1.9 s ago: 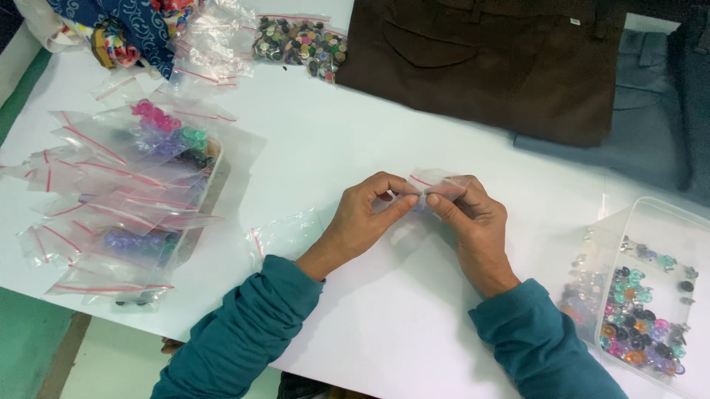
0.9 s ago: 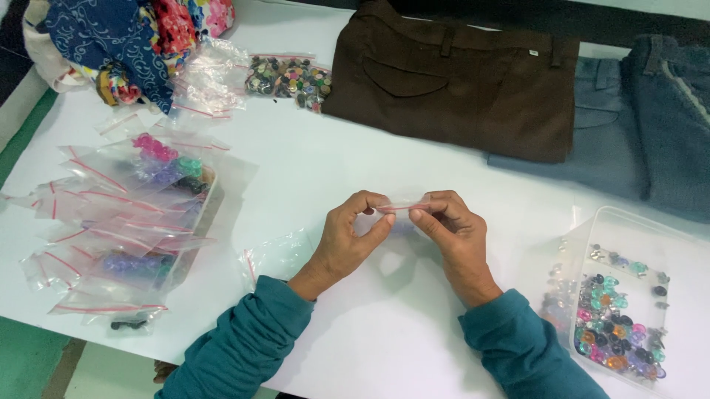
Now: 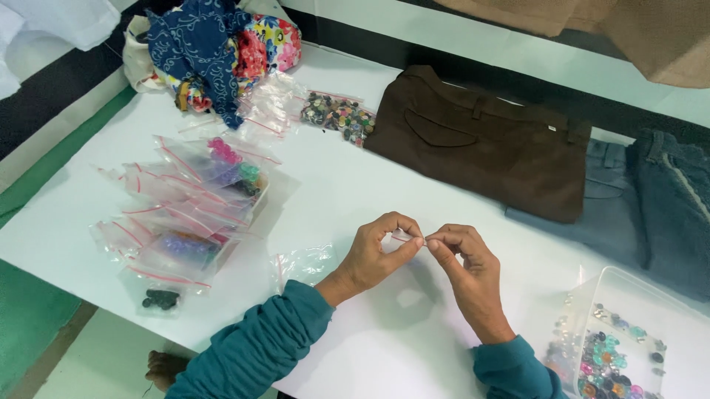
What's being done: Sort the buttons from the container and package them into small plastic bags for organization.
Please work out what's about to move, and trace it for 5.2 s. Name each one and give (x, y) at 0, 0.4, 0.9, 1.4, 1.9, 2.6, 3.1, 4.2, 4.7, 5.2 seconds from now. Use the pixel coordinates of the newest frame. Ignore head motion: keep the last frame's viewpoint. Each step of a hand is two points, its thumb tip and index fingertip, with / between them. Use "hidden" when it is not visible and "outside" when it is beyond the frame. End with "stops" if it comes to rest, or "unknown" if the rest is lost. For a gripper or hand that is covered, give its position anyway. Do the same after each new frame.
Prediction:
small zip bag of purple buttons: (406, 239) (355, 218) (263, 223) (296, 247) (296, 247) (296, 247) (296, 247) (296, 247) (296, 247) (288, 260)
small zip bag of black buttons: (161, 298) (161, 298) (161, 298) (161, 298) (161, 298) (161, 298) (161, 298) (161, 298) (165, 307) (236, 321)
left hand: (419, 242)/(416, 242) (361, 217)/(359, 215) (290, 277)/(289, 261) (320, 286)/(318, 273) (386, 280)/(389, 277) (628, 390)/(634, 383) (599, 365)/(589, 364) (398, 351)/(405, 345) (164, 316)/(140, 299) (241, 331)/(238, 320)
right hand: (431, 244)/(427, 244) (367, 217)/(367, 212) (263, 207)/(260, 203) (306, 215)/(301, 197) (399, 241)/(387, 233) outside outside (456, 362)/(424, 359) (342, 309)/(326, 284) (341, 272)/(307, 267)

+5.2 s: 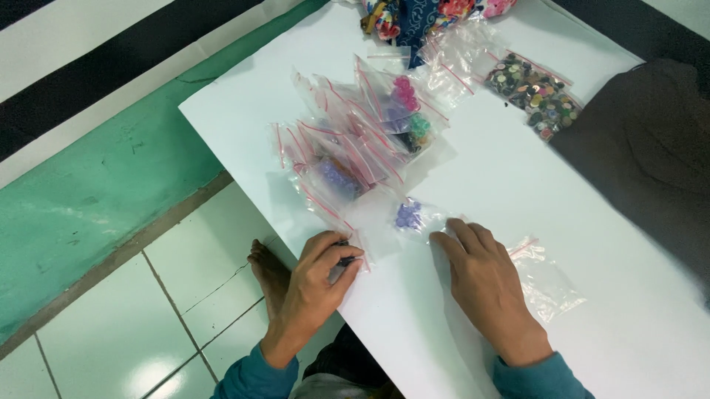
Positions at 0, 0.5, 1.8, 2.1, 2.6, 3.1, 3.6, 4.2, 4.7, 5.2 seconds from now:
small zip bag of purple buttons: (419, 219) (480, 219) (406, 195) (413, 204) (391, 200) stops
small zip bag of black buttons: (348, 250) (461, 193) (434, 190) (420, 181) (411, 182) stops
left hand: (357, 264)/(359, 253) (481, 211)/(485, 202) (440, 230)/(451, 215) (423, 219)/(427, 201) (484, 247)/(493, 246) outside outside outside (569, 369)/(571, 382) outside
right hand: (468, 257)/(437, 235) (501, 194)/(483, 181) (468, 209)/(466, 183) (454, 211)/(447, 179) (546, 266)/(565, 225) outside outside outside outside outside

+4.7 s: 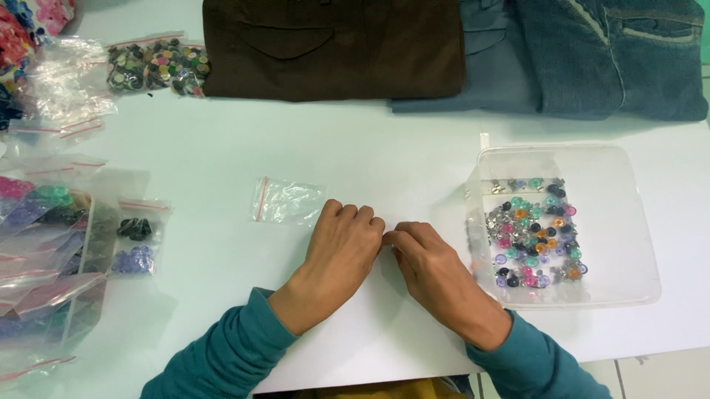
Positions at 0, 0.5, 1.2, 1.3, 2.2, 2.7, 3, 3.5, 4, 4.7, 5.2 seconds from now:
left hand: (361, 237)/(367, 245) (419, 223)/(416, 216) (510, 211)/(517, 206) (510, 209)/(519, 205) (384, 264)/(370, 262) (393, 261)/(387, 258) (489, 265)/(491, 260) (487, 246)/(491, 245) (490, 238)/(497, 234) (376, 292)/(370, 286) (378, 297)/(370, 291)
right hand: (400, 250)/(382, 240) (484, 270)/(468, 258) (549, 228)/(546, 218) (551, 227)/(548, 216) (403, 272)/(407, 256) (412, 296)/(409, 275) (535, 282)/(535, 266) (523, 271)/(528, 268) (523, 264)/(527, 260) (510, 244)/(513, 250) (495, 256)/(491, 238)

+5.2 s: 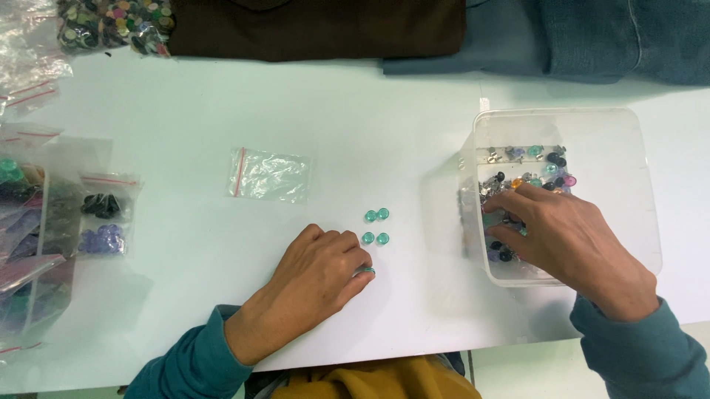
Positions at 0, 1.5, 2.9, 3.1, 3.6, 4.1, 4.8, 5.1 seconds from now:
teal button: hidden hidden (419, 320) (380, 283) (378, 277) hidden hidden hidden
left hand: (370, 273)/(362, 267) (494, 235)/(493, 253) (373, 262)/(362, 272) (365, 273)/(351, 285) (368, 278)/(363, 276) (445, 240)/(439, 241) (510, 189)/(515, 194) (510, 188)/(520, 189)
right hand: (495, 229)/(491, 210) (548, 228)/(545, 235) (424, 320)/(424, 299) (386, 285)/(385, 272) (386, 280)/(382, 263) (443, 339)/(439, 321) (558, 208)/(556, 198) (558, 207)/(556, 200)

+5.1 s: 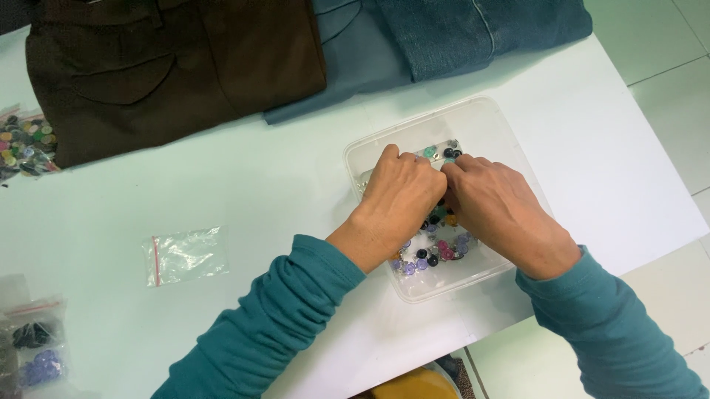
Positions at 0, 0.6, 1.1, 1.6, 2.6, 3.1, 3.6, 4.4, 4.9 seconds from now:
clear zip bag with red seal: (186, 256) (186, 256) (186, 256) (186, 256) (213, 231) (265, 221) (278, 238) (258, 250) (253, 238)
teal button: hidden hidden hidden (291, 243) (272, 254) (259, 262) (255, 264) (248, 268) hidden
teal button: hidden hidden (419, 156) (297, 240) (280, 251) (269, 258) (264, 260) (256, 263) (283, 246)
left hand: (413, 192)/(420, 190) (406, 205)/(396, 200) (282, 254)/(277, 253) (288, 251)/(284, 241) (163, 252)/(183, 250) (235, 242)/(229, 244) (233, 255)/(227, 271) (254, 283)/(231, 244) (244, 271)/(217, 231)
right hand: (461, 196)/(459, 189) (456, 180)/(456, 175) (435, 156)/(432, 151) (307, 237)/(308, 234) (224, 271)/(231, 265) (286, 220)/(272, 213) (251, 272)/(252, 268) (265, 263)/(248, 254) (282, 251)/(282, 239)

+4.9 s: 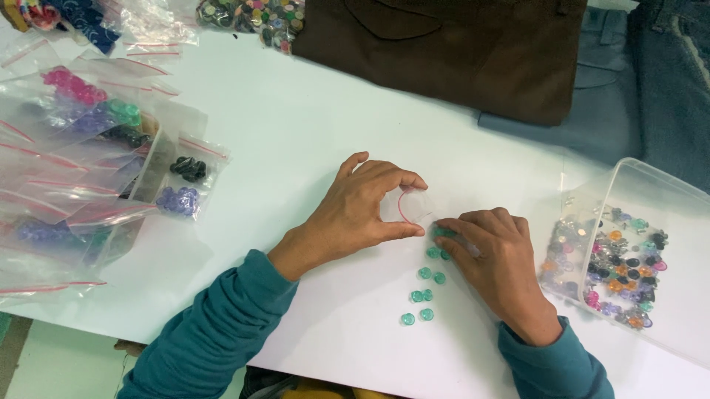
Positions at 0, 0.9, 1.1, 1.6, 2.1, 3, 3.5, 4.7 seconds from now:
clear zip bag with red seal: (409, 207) (419, 221) (401, 177) (402, 187) (421, 212) (422, 212) (425, 233) (427, 237)
teal button: (433, 253) (433, 253) (433, 253) (443, 234) hidden hidden hidden hidden
teal button: (445, 254) (445, 254) (445, 254) (453, 235) hidden hidden hidden hidden
teal button: (425, 273) (425, 273) (425, 273) (425, 273) (425, 273) (446, 251) hidden hidden
teal button: (439, 278) (439, 278) (439, 278) (439, 278) (439, 278) (451, 250) hidden hidden
left hand: (421, 233)/(421, 186) (430, 250)/(433, 197) (422, 209)/(419, 146) (427, 219)/(426, 158) (441, 245)/(444, 193) (436, 241)/(441, 192) (441, 266)/(451, 216) (443, 271)/(457, 223)
right hand: (441, 236)/(444, 225) (461, 226)/(458, 212) (445, 242)/(439, 225) (442, 240)/(437, 224) (465, 237)/(471, 219) (448, 261)/(437, 245) (452, 252)/(453, 227) (455, 253)/(455, 236)

